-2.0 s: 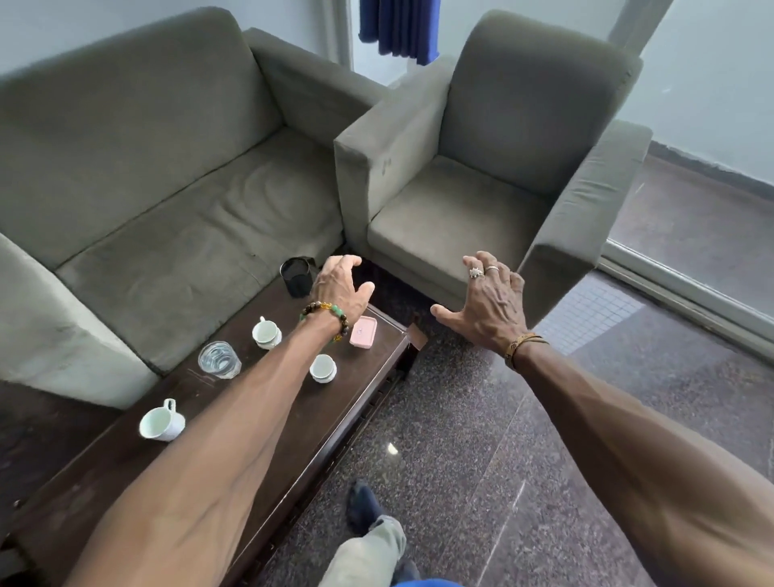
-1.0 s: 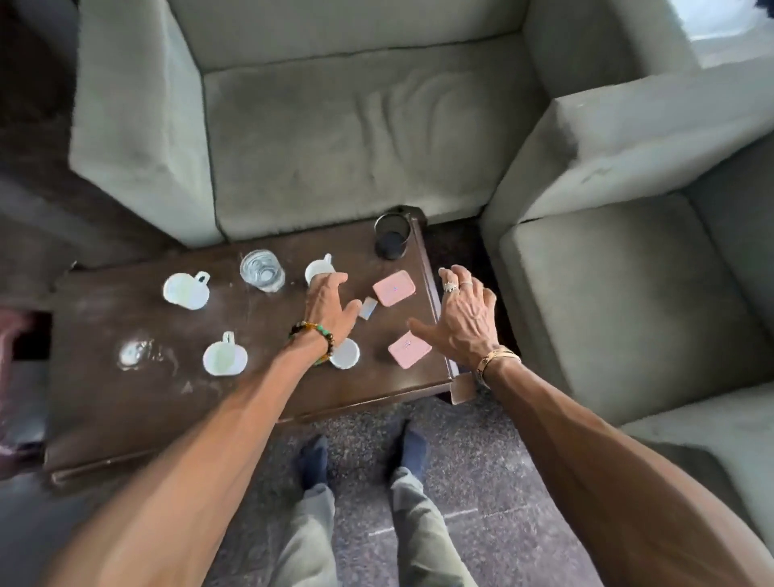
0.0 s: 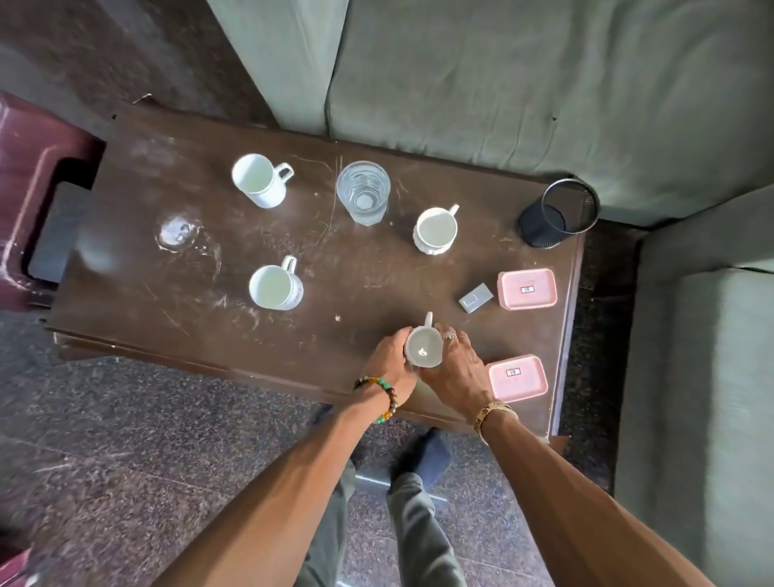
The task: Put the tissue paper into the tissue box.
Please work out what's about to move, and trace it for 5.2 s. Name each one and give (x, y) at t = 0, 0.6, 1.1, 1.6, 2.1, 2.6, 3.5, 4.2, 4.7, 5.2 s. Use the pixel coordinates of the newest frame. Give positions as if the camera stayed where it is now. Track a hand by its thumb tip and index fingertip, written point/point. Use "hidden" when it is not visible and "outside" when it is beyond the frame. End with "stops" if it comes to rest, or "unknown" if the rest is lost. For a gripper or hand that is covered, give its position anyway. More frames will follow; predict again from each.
small white ribbed cup: (424, 346) (335, 297) outside outside outside outside outside outside stops
left hand: (409, 368)/(415, 331) (322, 331)/(328, 266) outside outside outside outside outside outside outside outside
right hand: (413, 362)/(431, 332) (322, 333)/(347, 280) outside outside outside outside outside outside outside outside

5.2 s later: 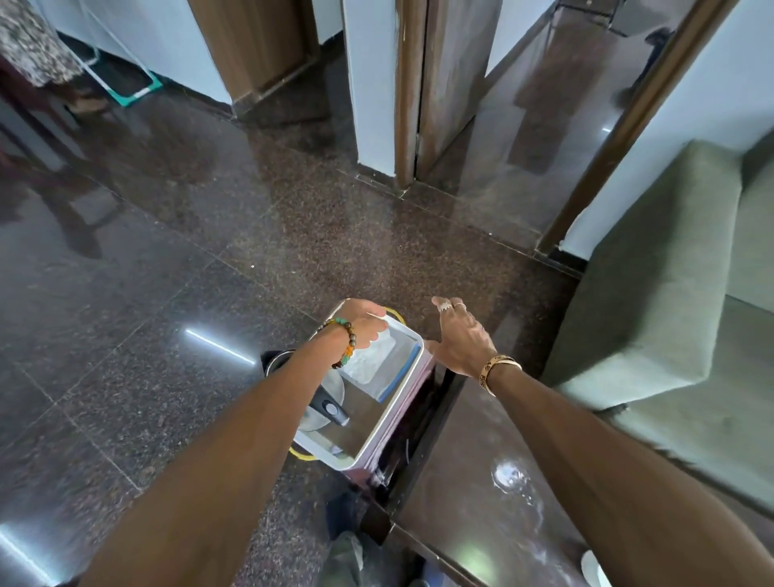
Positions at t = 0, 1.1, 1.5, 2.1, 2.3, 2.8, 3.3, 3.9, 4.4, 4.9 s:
left hand: (382, 324)/(382, 317) (351, 329)/(352, 331) (347, 336)/(350, 336) (363, 335)/(365, 336) (348, 333)/(352, 327) (321, 300)/(323, 296) (322, 320)/(325, 317) (343, 328)/(345, 325) (361, 342)/(359, 339) (363, 345)/(364, 341)
right hand: (426, 343)/(436, 299) (407, 354)/(421, 307) (399, 354)/(408, 309) (413, 350)/(418, 308) (395, 346)/(404, 305) (352, 326)/(369, 294) (352, 338)/(370, 310) (376, 356)/(396, 339) (380, 371)/(395, 361) (392, 355)/(408, 350)

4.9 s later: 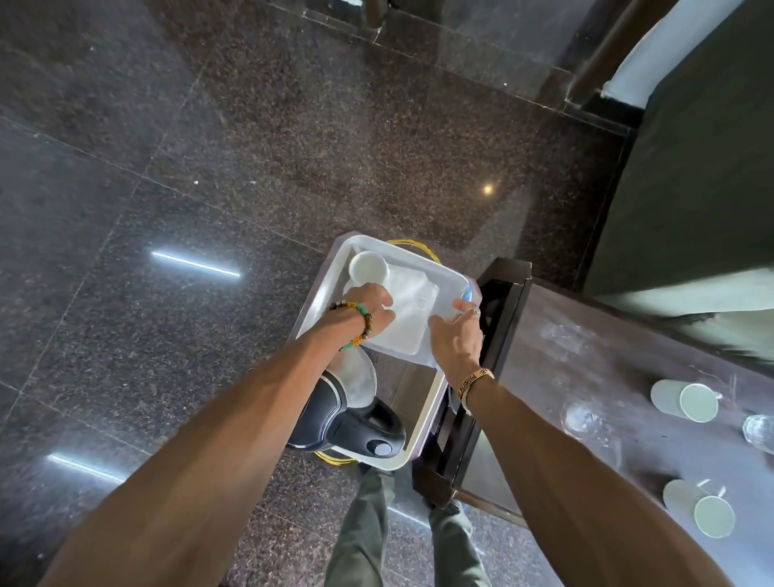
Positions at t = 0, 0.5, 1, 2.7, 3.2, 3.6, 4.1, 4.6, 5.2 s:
white tissue paper: (405, 309) (405, 309) (405, 309) (406, 315) (417, 316) (443, 326) (530, 342) (642, 444) outside
clear plastic bag with blue zip: (415, 313) (418, 313) (418, 313) (411, 314) (420, 315) (411, 316) (433, 322) (412, 318) (412, 318)
left hand: (391, 313)/(389, 302) (382, 304)/(379, 306) (402, 314)/(393, 314) (403, 314)/(393, 330) (393, 340)/(378, 350) (396, 337)/(382, 341) (438, 342)/(416, 343) (651, 435)/(625, 417) outside
right hand: (434, 318)/(452, 303) (441, 323)/(466, 314) (446, 333)/(431, 314) (422, 304)/(420, 304) (435, 300)/(440, 302) (463, 307)/(468, 310) (560, 321)/(567, 330) (709, 480)/(692, 436) outside

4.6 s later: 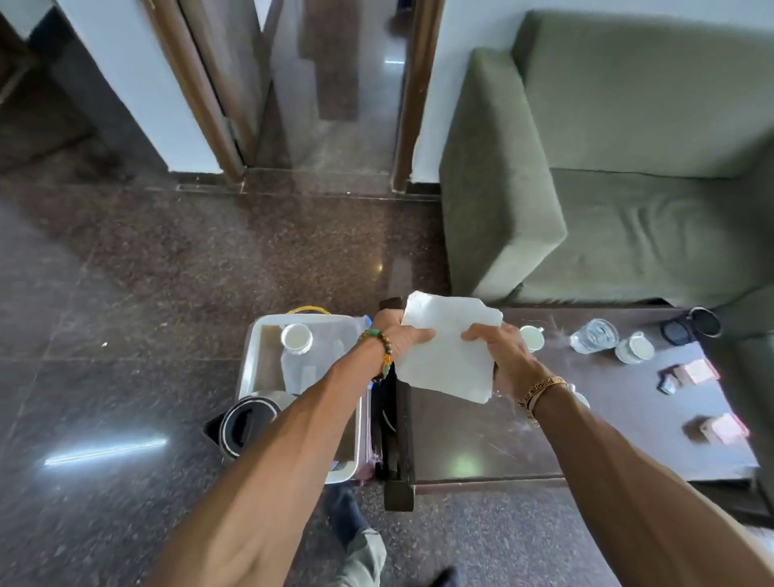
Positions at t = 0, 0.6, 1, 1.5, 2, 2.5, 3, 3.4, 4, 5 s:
white tissue paper: (447, 346) (683, 435) outside outside outside outside outside outside (744, 300) (725, 311)
left hand: (438, 334)/(427, 333) (668, 421)/(635, 402) outside outside outside outside outside (756, 344)/(760, 347) (727, 307)/(724, 303) (716, 317)/(707, 315)
right hand: (462, 339)/(458, 327) (700, 460)/(706, 477) outside outside outside outside outside outside (749, 314)/(764, 320) (728, 316)/(732, 325)

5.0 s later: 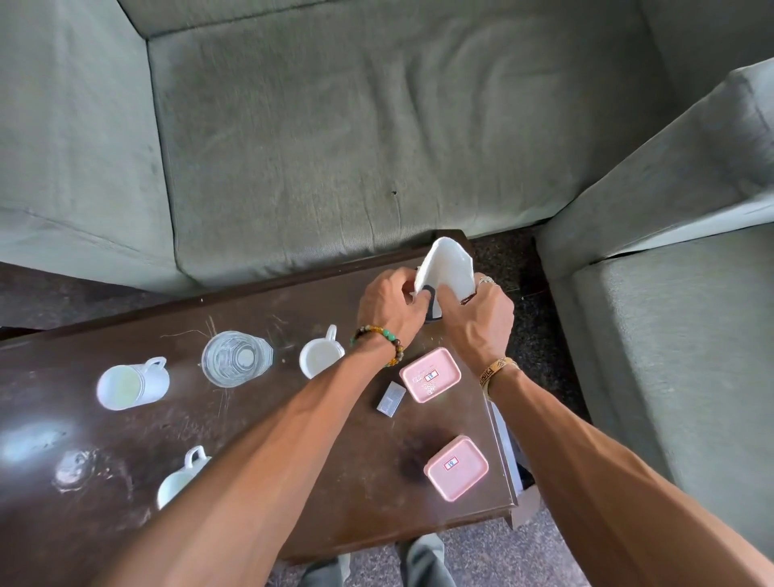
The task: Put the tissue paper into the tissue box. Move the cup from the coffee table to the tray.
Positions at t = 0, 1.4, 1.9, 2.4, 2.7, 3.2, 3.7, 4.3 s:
white tissue paper: (445, 274) (436, 294) (436, 294) (436, 294) (436, 294) (436, 294) (436, 294) hidden
white mug: (179, 485) (179, 485) (179, 485) (179, 485) (179, 485) (179, 485) (179, 485) (178, 505)
left hand: (426, 289)/(417, 285) (335, 412)/(305, 339) unknown
right hand: (446, 285)/(456, 299) (510, 356)/(594, 274) unknown

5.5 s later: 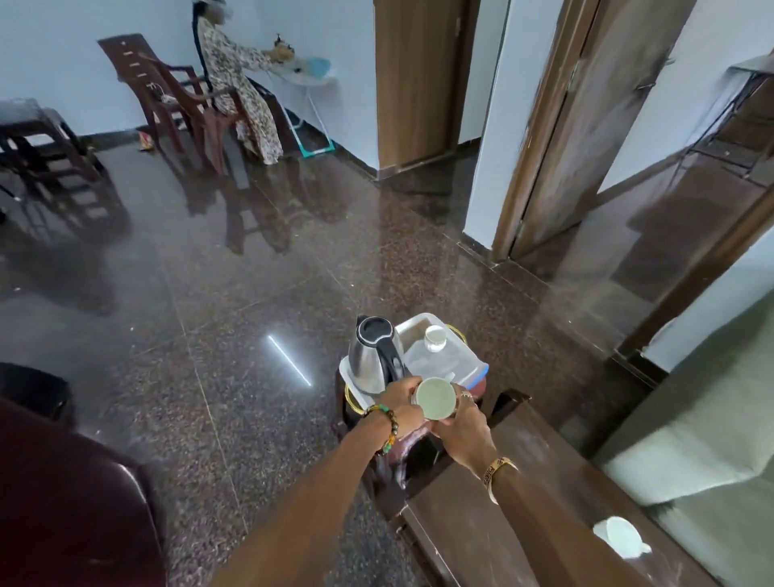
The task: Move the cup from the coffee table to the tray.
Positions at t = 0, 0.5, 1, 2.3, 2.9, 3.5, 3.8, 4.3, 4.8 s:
white mug: (434, 398) (442, 324) (419, 306) (414, 324) (413, 321) (413, 321) (413, 321) hidden hidden
left hand: (439, 419)/(429, 383) (428, 328)/(439, 310) (406, 303)/(415, 293) (397, 313)/(403, 312) (456, 306)/(462, 301) (632, 511)/(645, 491) outside outside outside
right hand: (428, 418)/(438, 391) (445, 336)/(453, 313) (416, 308)/(421, 294) (409, 320)/(428, 309) (487, 338)/(512, 326) outside outside outside outside

